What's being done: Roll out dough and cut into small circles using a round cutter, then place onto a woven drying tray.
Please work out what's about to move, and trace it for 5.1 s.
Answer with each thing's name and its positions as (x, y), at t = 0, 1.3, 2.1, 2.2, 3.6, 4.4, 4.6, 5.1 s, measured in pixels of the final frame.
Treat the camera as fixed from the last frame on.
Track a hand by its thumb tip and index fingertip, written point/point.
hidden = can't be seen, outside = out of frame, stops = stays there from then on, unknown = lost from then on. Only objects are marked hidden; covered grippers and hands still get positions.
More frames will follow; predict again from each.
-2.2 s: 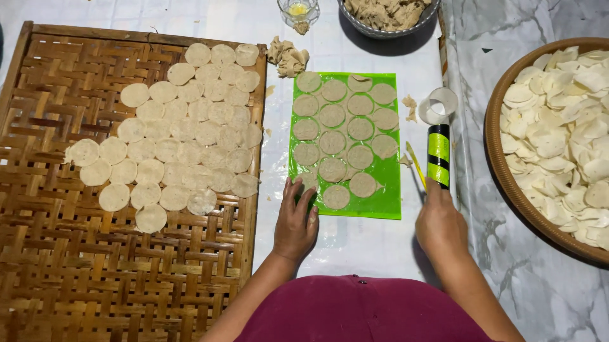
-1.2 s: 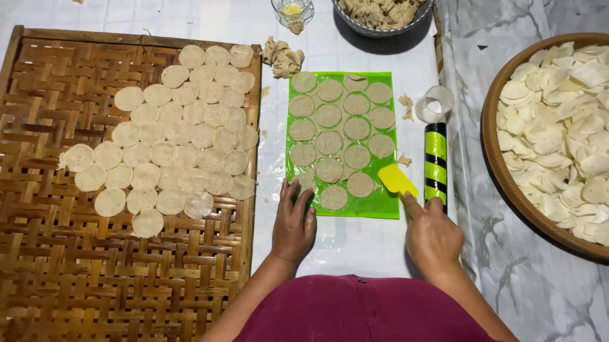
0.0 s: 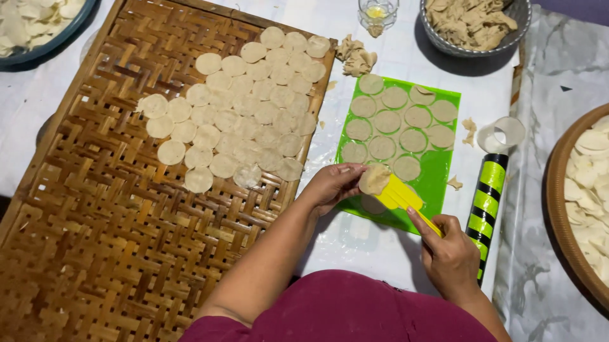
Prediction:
yellow spatula: (403, 199) (403, 196) (432, 193) (424, 192) (412, 197) (417, 201) (424, 200) (437, 229)
dough circle: (374, 180) (204, 80) (193, 83) stops
dough circle: (406, 168) (406, 168) (406, 168) (406, 168) (305, 124) (233, 52) (234, 54) (231, 58)
left hand: (358, 170)/(366, 170) (198, 73)/(201, 70) (251, 90)/(248, 70) (270, 104)/(266, 85) (305, 117)/(307, 115) (227, 49)/(228, 46) (223, 52)/(227, 45) (273, 84)/(266, 59)
right hand: (428, 238)/(412, 212) (430, 245)/(415, 219) (447, 233)/(439, 213) (443, 229)/(430, 211) (445, 241)/(429, 216) (447, 245)/(435, 221) (452, 246)/(441, 220) (469, 272)/(457, 249)

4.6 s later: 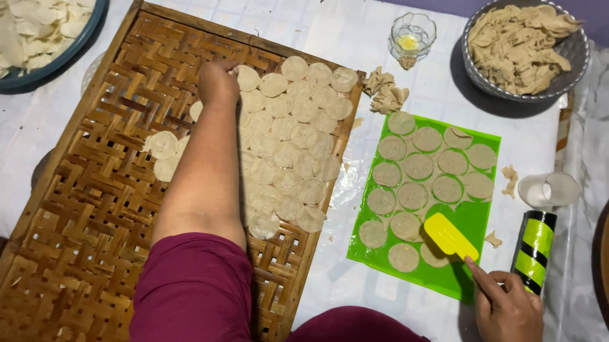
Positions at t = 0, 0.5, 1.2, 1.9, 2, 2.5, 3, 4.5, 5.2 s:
yellow spatula: (452, 239) (468, 274) (459, 270) (438, 265) (439, 263) (438, 258) (484, 260) (493, 240) (507, 264)
dough circle: (246, 78) (249, 93) stops
dough circle: (434, 255) (434, 255) (446, 261) (344, 220) (293, 196) (195, 141) (201, 133) stops
dough scrap strip: hidden hidden hidden hidden hidden hidden hidden (511, 254) (541, 288)
left hand: (234, 73)/(238, 65) (293, 117)/(285, 90) (400, 237)/(400, 220) (344, 206)/(344, 200) (284, 188)/(285, 177) (184, 131)/(184, 128) (169, 123)/(144, 107) (386, 268)/(388, 246) (385, 268)/(387, 248)
right hand: (482, 291)/(471, 265) (503, 325)/(490, 300) (480, 319)/(473, 297) (470, 314)/(461, 292) (471, 310)/(462, 291) (471, 301)/(461, 285) (503, 313)/(498, 291) (497, 274)/(504, 260) (530, 308)/(524, 290)

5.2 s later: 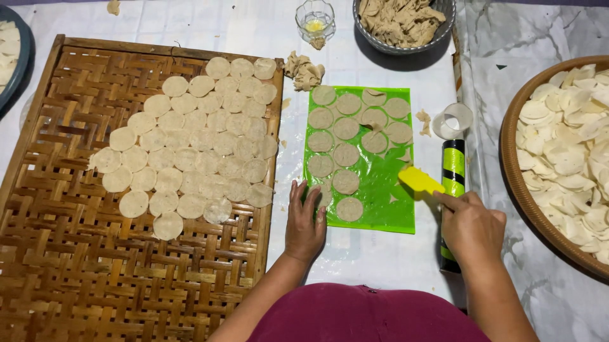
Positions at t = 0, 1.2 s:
yellow spatula: (422, 181) (427, 151)
right hand: (446, 211)/(440, 200) (442, 190)/(435, 169)

